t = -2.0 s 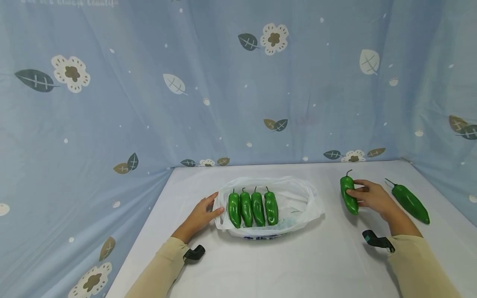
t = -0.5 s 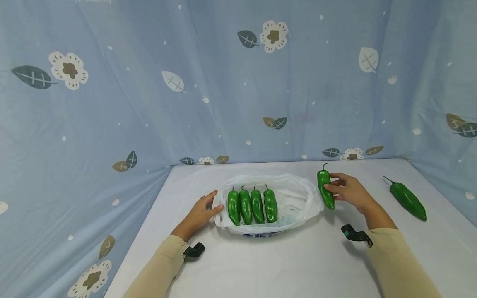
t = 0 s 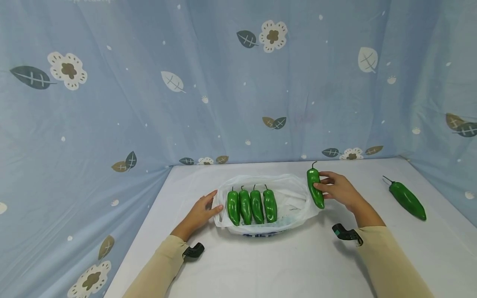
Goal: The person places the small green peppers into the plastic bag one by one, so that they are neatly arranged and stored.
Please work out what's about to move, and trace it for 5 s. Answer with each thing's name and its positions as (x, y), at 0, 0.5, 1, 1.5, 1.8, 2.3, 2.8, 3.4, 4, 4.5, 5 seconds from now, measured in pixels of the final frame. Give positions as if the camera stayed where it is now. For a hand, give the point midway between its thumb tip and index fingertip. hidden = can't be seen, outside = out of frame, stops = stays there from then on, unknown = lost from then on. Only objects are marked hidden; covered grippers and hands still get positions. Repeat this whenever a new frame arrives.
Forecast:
green pepper: (315, 188) (305, 186) (294, 193) (288, 204) (287, 209) (285, 208) (281, 205) (278, 202) (277, 203) stops
right hand: (316, 180) (305, 178) (293, 184) (286, 196) (284, 202) (282, 201) (280, 197) (278, 194) (276, 197) stops

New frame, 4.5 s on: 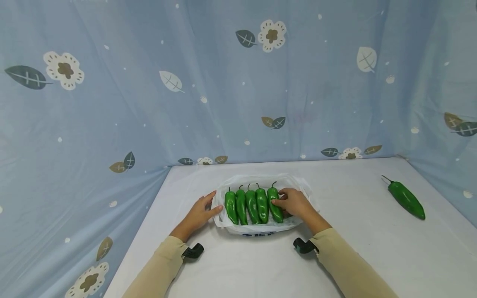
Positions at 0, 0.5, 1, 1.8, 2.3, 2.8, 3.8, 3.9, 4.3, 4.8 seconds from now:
right hand: (274, 199) (273, 198) (275, 197) (291, 200) (307, 202) (325, 198) (374, 190) (377, 190) (394, 189) (408, 186)

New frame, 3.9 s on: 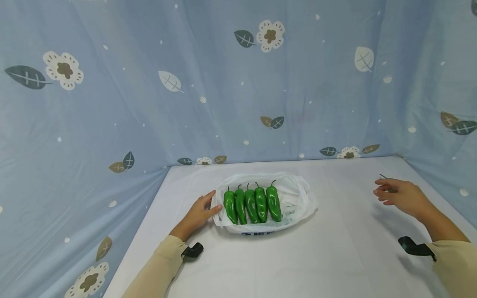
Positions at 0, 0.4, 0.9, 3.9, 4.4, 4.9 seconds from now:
green pepper: (404, 198) (404, 198) (404, 198) hidden (384, 199) (368, 197)
right hand: (375, 188) (392, 188) (406, 184) unknown

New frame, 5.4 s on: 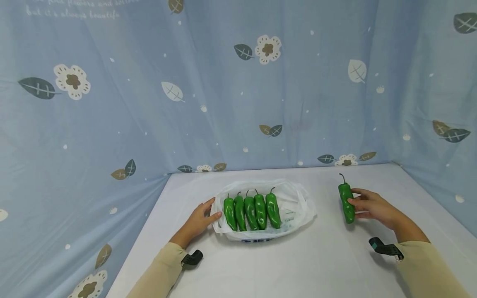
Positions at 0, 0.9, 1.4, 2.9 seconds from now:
green pepper: (347, 203) (322, 204) (311, 208) (285, 205)
right hand: (350, 197) (324, 197) (311, 200) (286, 199)

